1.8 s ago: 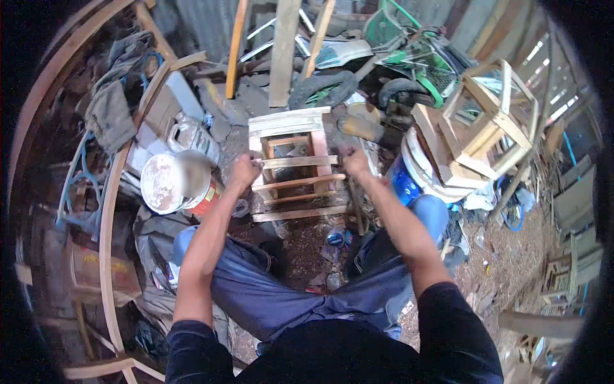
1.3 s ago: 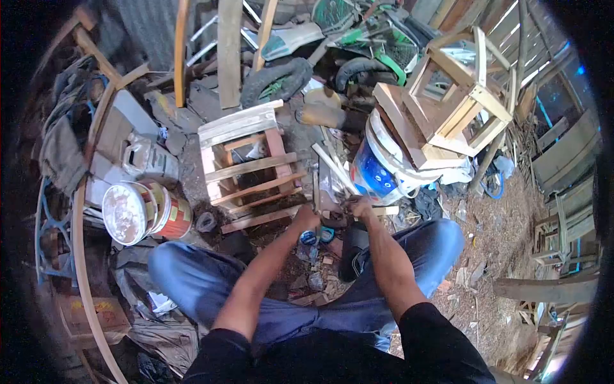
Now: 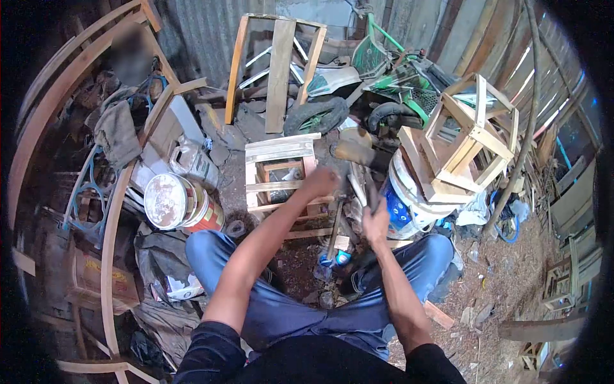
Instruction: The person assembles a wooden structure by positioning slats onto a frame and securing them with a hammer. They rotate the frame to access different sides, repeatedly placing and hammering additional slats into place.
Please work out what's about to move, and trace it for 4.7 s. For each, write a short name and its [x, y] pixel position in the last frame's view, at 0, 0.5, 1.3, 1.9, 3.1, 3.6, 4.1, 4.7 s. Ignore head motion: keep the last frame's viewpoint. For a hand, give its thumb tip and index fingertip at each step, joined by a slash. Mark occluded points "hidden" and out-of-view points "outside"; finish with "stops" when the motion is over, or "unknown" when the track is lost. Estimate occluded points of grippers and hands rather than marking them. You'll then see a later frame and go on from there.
pale wooden slat: [283, 185] [289, 191] [286, 170] [284, 162] [284, 162] [282, 162] [281, 165] [287, 193]
hand saw with brown handle: [371, 190] [326, 189] [332, 174] [328, 167] [321, 175] [324, 175] [322, 175] [342, 201]
left hand: [340, 187]/[338, 183] [301, 194]/[306, 183] [298, 174]/[300, 162] [295, 166]/[300, 155] [294, 167]/[298, 156] [292, 166]/[298, 155] [297, 169]/[309, 158] [309, 190]/[320, 177]
right hand: [369, 207]/[376, 197] [338, 217]/[342, 217] [343, 208]/[345, 213] [341, 199]/[340, 210] [328, 210]/[330, 215] [328, 213]/[330, 213] [326, 212]/[327, 215] [346, 232]/[351, 240]

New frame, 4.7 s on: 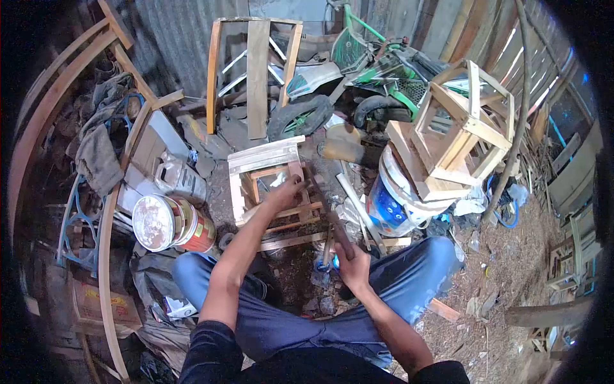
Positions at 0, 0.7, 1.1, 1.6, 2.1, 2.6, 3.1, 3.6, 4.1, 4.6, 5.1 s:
pale wooden slat: [274, 203] [277, 210] [280, 210] [280, 212] [279, 210] [278, 214] [279, 213] [279, 214] [284, 209] stops
hand saw with brown handle: [328, 213] [328, 215] [322, 220] [315, 203] [318, 210] [329, 227] [320, 209] [317, 206] [337, 209] [321, 207] [322, 223]
left hand: [296, 198]/[306, 183] [304, 210]/[309, 198] [313, 196]/[302, 187] [309, 196]/[296, 201] [307, 194]/[287, 181] [310, 198]/[292, 189] [311, 200]/[292, 191] [309, 199]/[300, 179] [302, 212]/[308, 197] [311, 205]/[305, 200] [309, 202]/[302, 201]
right hand: [336, 243]/[343, 250] [334, 238]/[338, 232] [324, 241]/[329, 239] [320, 228]/[325, 243] [324, 233]/[332, 249] [334, 243]/[334, 253] [322, 226]/[324, 230] [324, 220]/[328, 234] [345, 233]/[345, 248] [325, 233]/[326, 239] [326, 239]/[325, 244]

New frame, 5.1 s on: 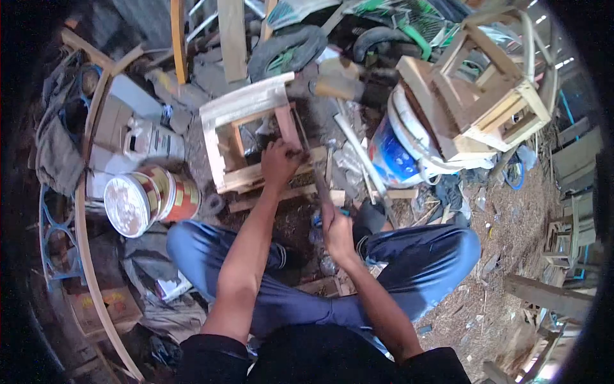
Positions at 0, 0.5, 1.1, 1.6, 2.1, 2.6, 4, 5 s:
hand saw with brown handle: [321, 184] [324, 182] [324, 193] [317, 166] [330, 199] [328, 181] [314, 163] [317, 175]
right hand: [327, 205]/[326, 209] [330, 199]/[332, 205] [332, 208]/[331, 216] [323, 188]/[326, 203] [338, 219]/[333, 225] [336, 213]/[346, 213] [321, 183]/[328, 192] [321, 195]/[327, 200]

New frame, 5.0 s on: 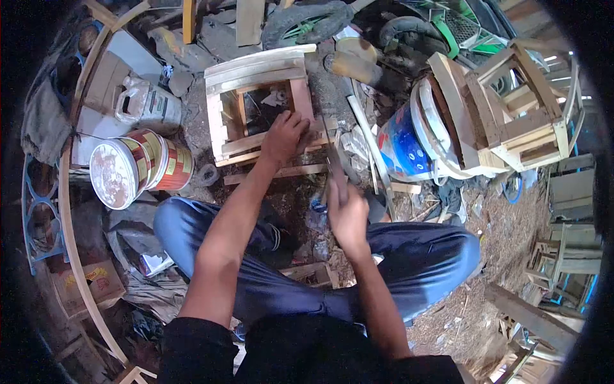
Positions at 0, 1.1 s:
hand saw with brown handle: [334, 161] [336, 178]
right hand: [335, 185]/[340, 190] [340, 219]/[344, 217]

